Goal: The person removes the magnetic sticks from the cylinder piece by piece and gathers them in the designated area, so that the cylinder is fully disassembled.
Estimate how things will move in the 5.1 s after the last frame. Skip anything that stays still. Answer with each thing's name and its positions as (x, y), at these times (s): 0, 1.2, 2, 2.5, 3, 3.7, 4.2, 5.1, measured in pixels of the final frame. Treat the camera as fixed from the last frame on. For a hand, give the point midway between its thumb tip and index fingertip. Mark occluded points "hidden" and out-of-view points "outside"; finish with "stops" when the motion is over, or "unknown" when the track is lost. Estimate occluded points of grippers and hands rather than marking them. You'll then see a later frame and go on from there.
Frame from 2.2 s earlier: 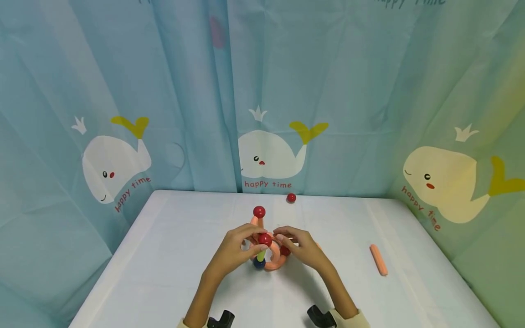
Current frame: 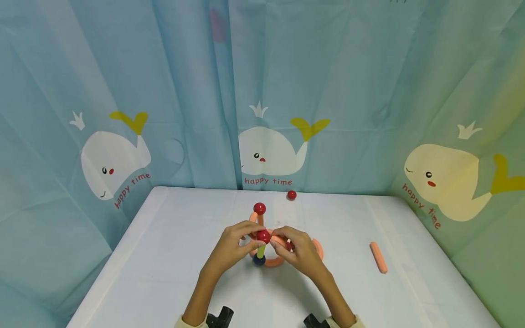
curved orange magnetic stick: (281, 241) (328, 246) (327, 249) stops
curved orange magnetic stick: (253, 219) (253, 219) (253, 219) (253, 219) (253, 219) (253, 219) (256, 225) (263, 236)
red magnetic ball: (263, 237) (264, 237) (263, 237) (263, 237) (263, 237) (263, 237) (275, 240) (277, 239)
green magnetic stick: (261, 251) (261, 251) (261, 251) (261, 251) (261, 251) (261, 251) (271, 253) (272, 252)
right hand: (282, 241) (332, 234) (338, 243) (337, 245) (334, 233) (292, 247) (296, 240) (285, 246)

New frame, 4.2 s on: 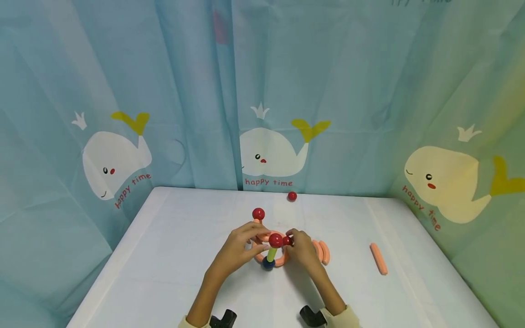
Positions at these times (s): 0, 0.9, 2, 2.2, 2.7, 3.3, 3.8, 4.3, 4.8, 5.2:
curved orange magnetic stick: (257, 226) (264, 237) (268, 240) (269, 240) (269, 240) (269, 240) (268, 244) (262, 244) (251, 226) (247, 227)
left hand: (281, 241) (279, 240) (284, 242) (284, 242) (284, 241) (284, 241) (284, 245) (278, 246) (268, 240) (264, 235)
right hand: (297, 241) (286, 247) (287, 246) (292, 239) (292, 240) (291, 240) (293, 238) (288, 241) (285, 244) (291, 244)

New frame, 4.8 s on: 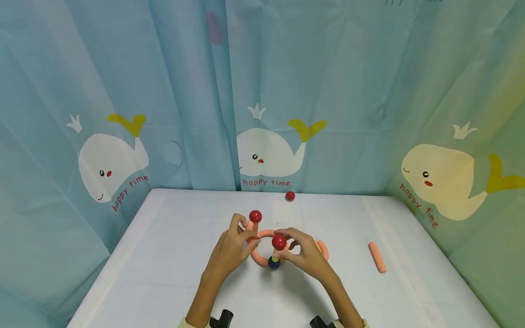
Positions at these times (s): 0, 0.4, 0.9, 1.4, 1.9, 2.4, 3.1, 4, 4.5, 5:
curved orange magnetic stick: (249, 227) (245, 227) (241, 227) (241, 225) (242, 226) (241, 226) (241, 227) (215, 232) (217, 241) (216, 244)
left hand: (266, 240) (262, 235) (252, 222) (254, 223) (255, 224) (255, 223) (255, 224) (227, 233) (228, 241) (228, 235)
right hand: (283, 244) (289, 244) (297, 218) (277, 210) (266, 215) stops

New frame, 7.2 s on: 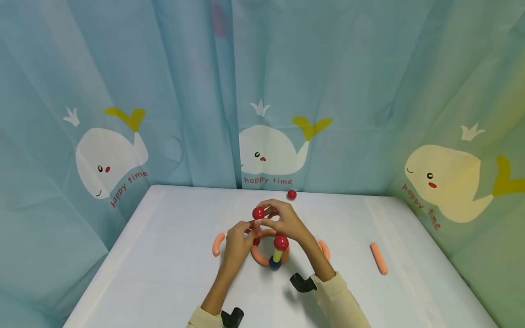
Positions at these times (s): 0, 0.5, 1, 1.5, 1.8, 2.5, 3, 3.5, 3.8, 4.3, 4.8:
red magnetic ball: (258, 213) (265, 203) (286, 201) (305, 196) stops
left hand: (269, 226) (269, 225) (269, 226) (268, 236) (266, 237) (266, 238) (263, 236) (271, 248) (286, 250) (292, 258) (291, 259)
right hand: (267, 216) (274, 204) (294, 201) (314, 196) (312, 197) (312, 196) (317, 194) (303, 210) (292, 236) (288, 245) (289, 244)

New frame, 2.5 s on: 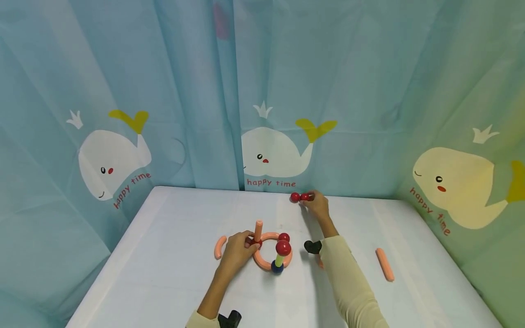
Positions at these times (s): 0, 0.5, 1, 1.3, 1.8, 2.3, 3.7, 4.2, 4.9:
red magnetic ball: (283, 248) (283, 248) (283, 248) (283, 246) (284, 247) (283, 246) (287, 236) (310, 216) (319, 203)
left hand: (268, 241) (265, 240) (273, 253) (289, 255) (295, 263) stops
right hand: (316, 198) (321, 196) (306, 214) (295, 241) (290, 250) (291, 250) (295, 237) (318, 215) (329, 203)

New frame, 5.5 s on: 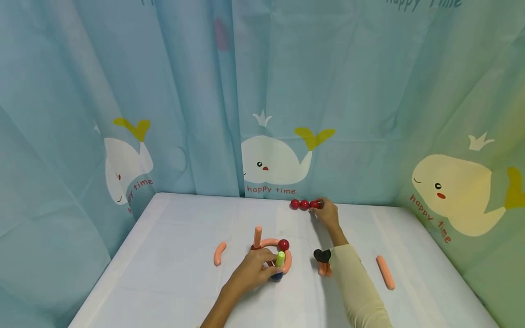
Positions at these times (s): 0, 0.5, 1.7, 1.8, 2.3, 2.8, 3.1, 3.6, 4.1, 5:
green magnetic stick: (280, 261) (279, 261) (280, 261) (280, 261) (280, 264) (281, 264) (286, 263) (290, 264) (290, 264) (292, 259)
right hand: (325, 205) (326, 207) (326, 205) (318, 212) (291, 256) (291, 259) (296, 260) (295, 267) (294, 268) (295, 263)

